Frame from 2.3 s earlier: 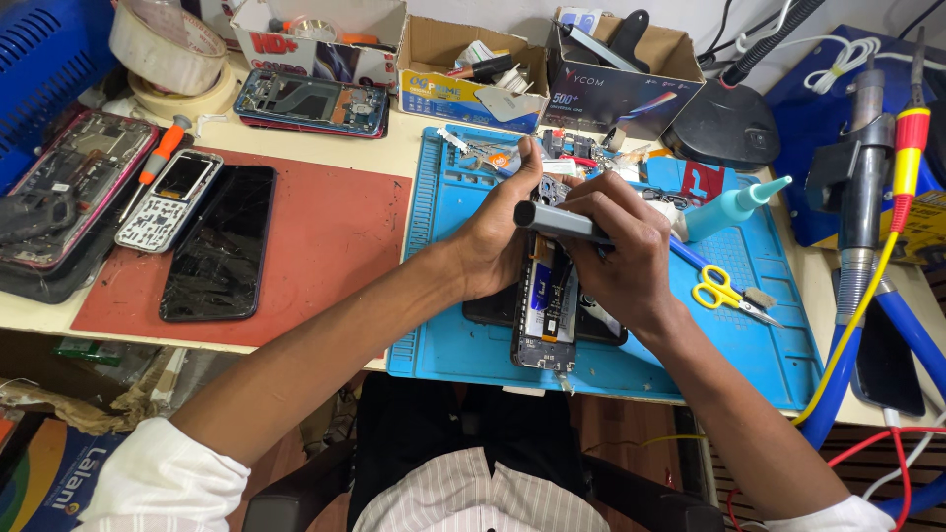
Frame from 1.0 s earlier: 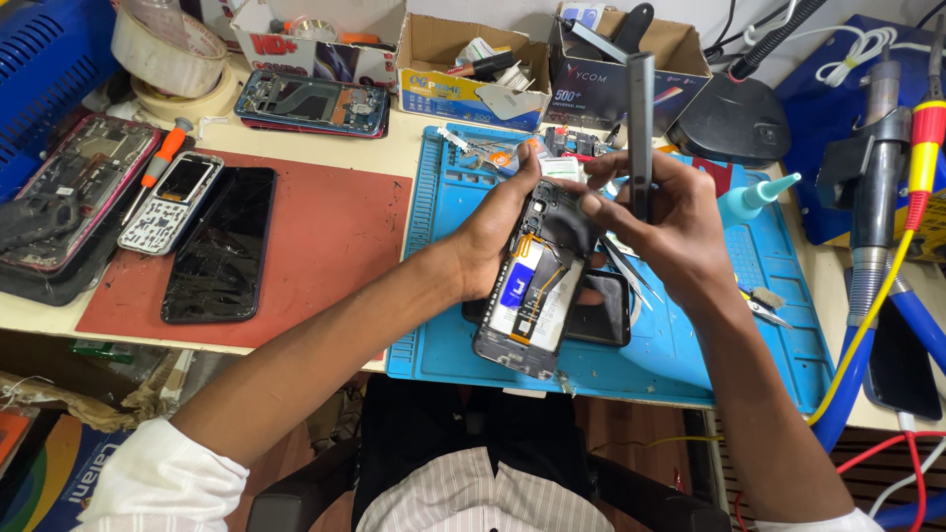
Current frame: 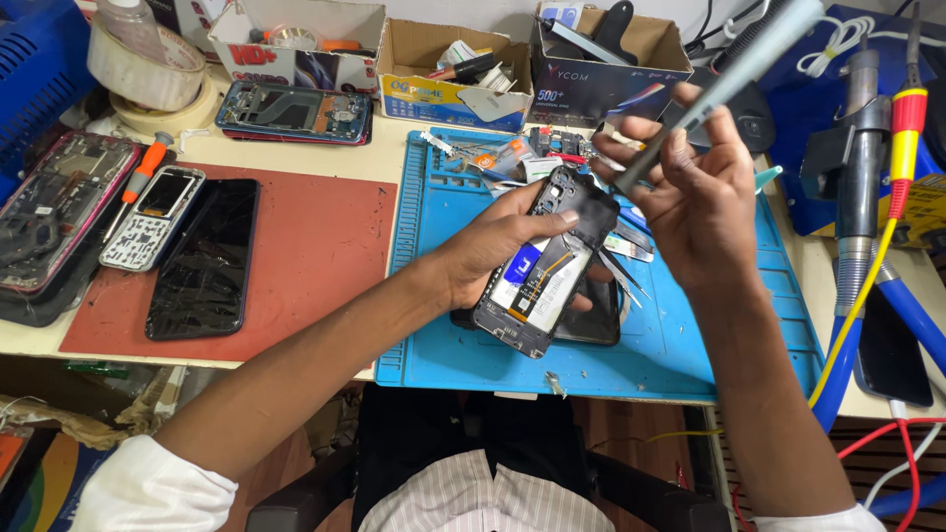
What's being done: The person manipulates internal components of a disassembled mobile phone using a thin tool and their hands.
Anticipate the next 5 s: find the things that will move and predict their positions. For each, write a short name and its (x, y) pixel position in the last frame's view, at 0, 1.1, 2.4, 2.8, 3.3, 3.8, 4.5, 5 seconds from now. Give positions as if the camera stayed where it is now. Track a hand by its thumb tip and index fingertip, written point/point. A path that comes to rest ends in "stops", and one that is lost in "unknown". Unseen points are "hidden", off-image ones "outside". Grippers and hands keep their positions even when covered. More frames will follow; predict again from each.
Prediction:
opened smartphone with exposed battery: (545, 263) (541, 279) (542, 280) (543, 281) (541, 281) (541, 282) (537, 286) (534, 293)
gray electric screwdriver: (712, 96) (702, 158) (694, 171) (691, 168) (697, 168) (696, 169) (678, 179) (665, 165)
left hand: (573, 214)/(595, 194) (574, 213)/(588, 195) (570, 225)/(579, 196) (569, 224)/(578, 197) (569, 223)/(582, 193) (570, 223)/(580, 200) (568, 231)/(571, 210) (573, 238)/(584, 219)
right hand: (675, 138)/(679, 97) (610, 188)/(649, 159) (594, 199)/(627, 171) (594, 198)/(629, 173) (593, 197)/(630, 172) (594, 198)/(629, 177) (582, 207)/(613, 180) (578, 205)/(592, 179)

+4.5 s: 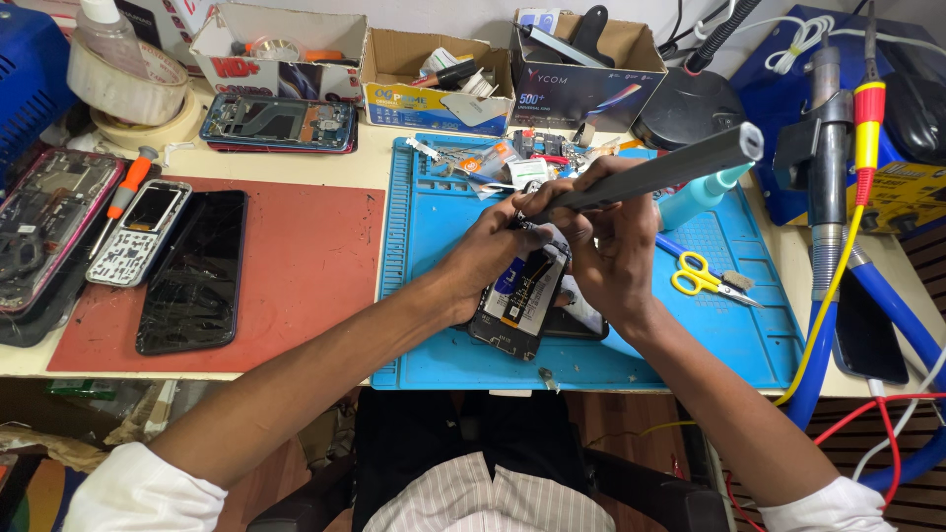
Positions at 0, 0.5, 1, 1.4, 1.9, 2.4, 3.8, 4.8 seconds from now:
opened smartphone with exposed battery: (522, 285) (518, 292) (517, 294) (516, 296) (522, 298) (524, 256) (544, 256) (480, 222)
gray electric screwdriver: (650, 176) (638, 162) (631, 169) (618, 190) (626, 138) (728, 96) (601, 153) (578, 217)
left hand: (549, 230)/(552, 209) (553, 237)/(564, 218) (549, 240)/(561, 219) (543, 246)/(563, 218) (548, 244)/(560, 220) (549, 217)/(560, 196) (513, 144)/(574, 203) (488, 156)/(513, 133)
right hand: (561, 206)/(589, 179) (556, 204)/(569, 179) (549, 206)/(562, 182) (537, 213)/(553, 198) (555, 198)/(560, 159) (666, 129)/(669, 111) (578, 243)/(574, 226) (574, 265)/(565, 246)

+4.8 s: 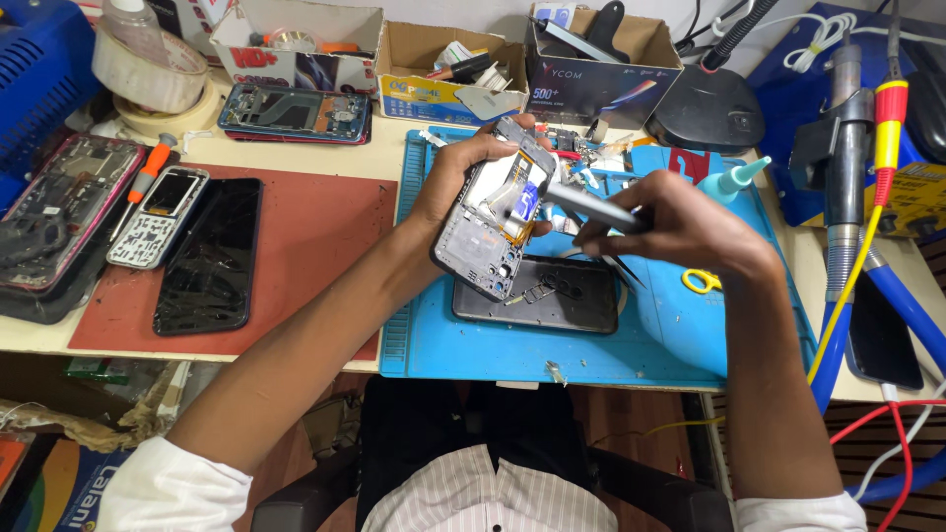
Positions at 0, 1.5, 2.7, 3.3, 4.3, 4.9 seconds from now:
opened smartphone with exposed battery: (495, 211) (513, 251) (514, 256) (526, 261) stops
gray electric screwdriver: (594, 208) (596, 145) (580, 174) (580, 187) (590, 176) (590, 181)
left hand: (506, 145)/(531, 123) (553, 200)/(556, 168) (552, 214)/(558, 166) (558, 217)/(564, 170) (560, 215)/(563, 166) (559, 216)/(559, 163)
right hand: (589, 256)/(581, 237) (573, 179)/(596, 170) (560, 200)/(560, 178) (563, 203)/(572, 177) stops

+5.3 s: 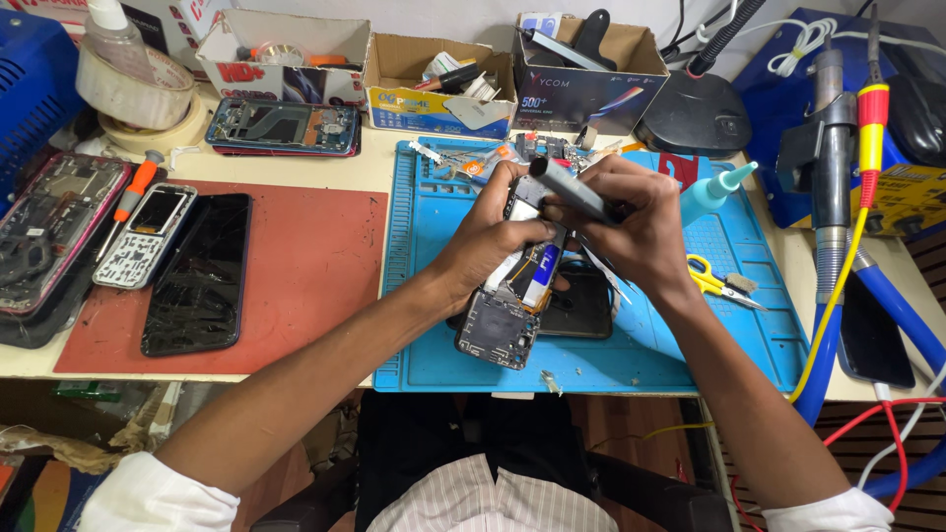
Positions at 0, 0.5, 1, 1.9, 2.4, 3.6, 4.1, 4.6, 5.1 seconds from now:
opened smartphone with exposed battery: (517, 272) (520, 269) (521, 267) (519, 268) (517, 273) (515, 276) (514, 278) (514, 279) (499, 253)
gray electric screwdriver: (572, 192) (620, 127) (729, 115) (706, 150) (698, 171) (688, 174) (684, 172) (678, 175) (696, 168)
left hand: (550, 229)/(547, 184) (550, 200)/(545, 174) (553, 205)/(547, 179) (558, 203)/(549, 177) (547, 212)/(544, 187) (554, 220)/(543, 192) (556, 221)/(541, 196) (549, 226)/(536, 199) (523, 198)/(524, 172)
right hand: (554, 218)/(565, 199) (594, 182)/(591, 117) (673, 135)/(691, 106) (618, 172)/(650, 148) (595, 184)/(637, 171) (592, 187)/(627, 170) (588, 193)/(619, 173) (585, 195)/(604, 177) (600, 181)/(628, 169)

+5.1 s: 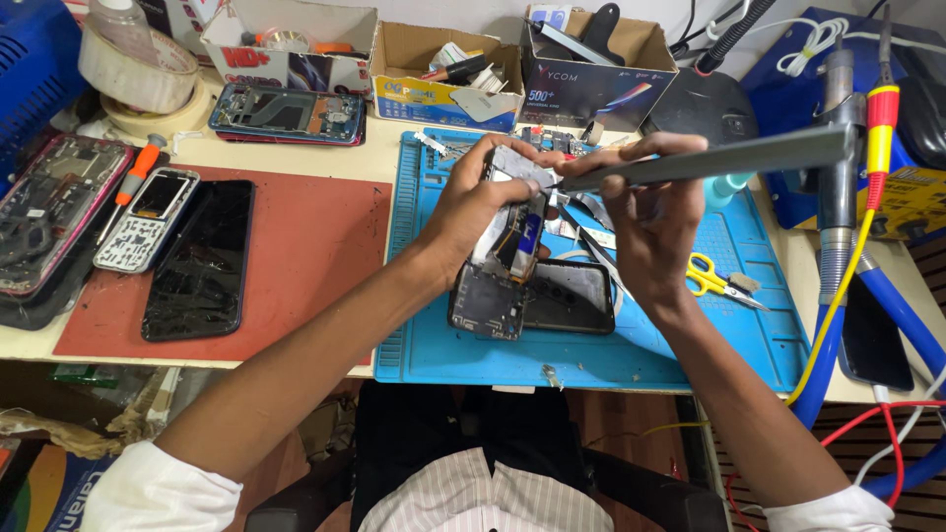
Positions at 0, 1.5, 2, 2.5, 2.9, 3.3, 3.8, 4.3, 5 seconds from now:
opened smartphone with exposed battery: (504, 244) (493, 244) (493, 246) (475, 238) (498, 253) (509, 259) (511, 265) stops
gray electric screwdriver: (707, 161) (517, 250) (514, 249) (521, 242) (603, 117) (613, 127) (600, 137) (594, 141) (583, 141)
left hand: (530, 189)/(531, 162) (500, 118)/(538, 164) (511, 127)/(539, 167) (475, 120)/(521, 158) (495, 134)/(540, 165) (523, 138)/(566, 173) (526, 148)/(567, 182) (519, 149)/(559, 184) (517, 157)/(570, 194)
right hand: (608, 172)/(637, 160) (544, 283)/(550, 251) (542, 284)/(549, 257) (561, 265)/(539, 223) (582, 178)/(579, 174) (575, 175)/(572, 171) (563, 180)/(561, 174) (561, 186)/(557, 178) (557, 194)/(550, 181)

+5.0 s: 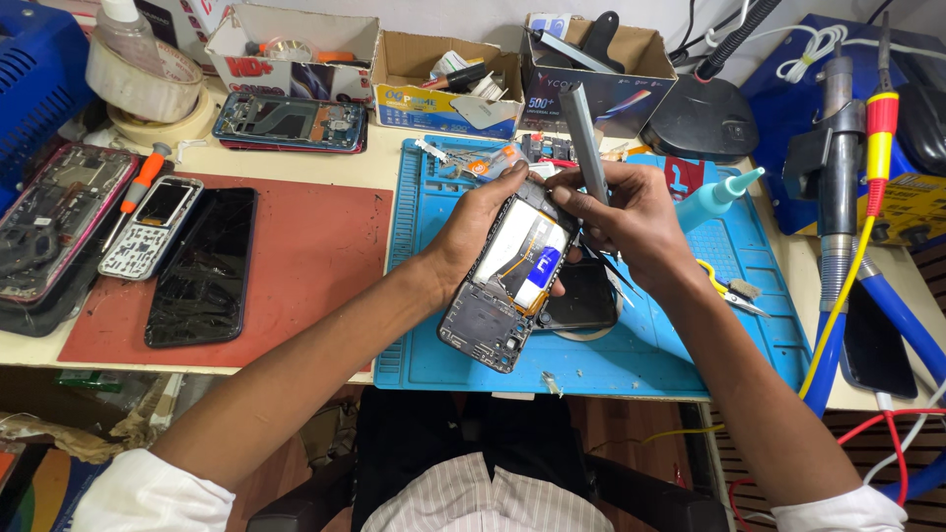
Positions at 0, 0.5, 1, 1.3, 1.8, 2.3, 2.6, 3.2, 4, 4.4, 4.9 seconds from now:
gray electric screwdriver: (585, 145) (698, 109) (703, 142) (698, 146) (695, 153) (688, 160) (687, 160) (684, 158) stops
left hand: (520, 161)/(573, 197) (505, 150)/(545, 183) (506, 157)/(548, 185) (510, 161)/(548, 184) (509, 164)/(543, 184) (511, 164)/(545, 186) (512, 165)/(546, 189) (513, 169)/(542, 193) (513, 169)/(542, 194) (512, 170)/(542, 199) (510, 164)/(548, 201)
right hand: (560, 197)/(552, 185) (646, 144)/(665, 109) (623, 159)/(660, 146) (610, 163)/(652, 147) (599, 171)/(645, 156) (595, 176)/(639, 167) (597, 173)/(637, 166) (591, 177)/(633, 163) (586, 176)/(628, 162) stops

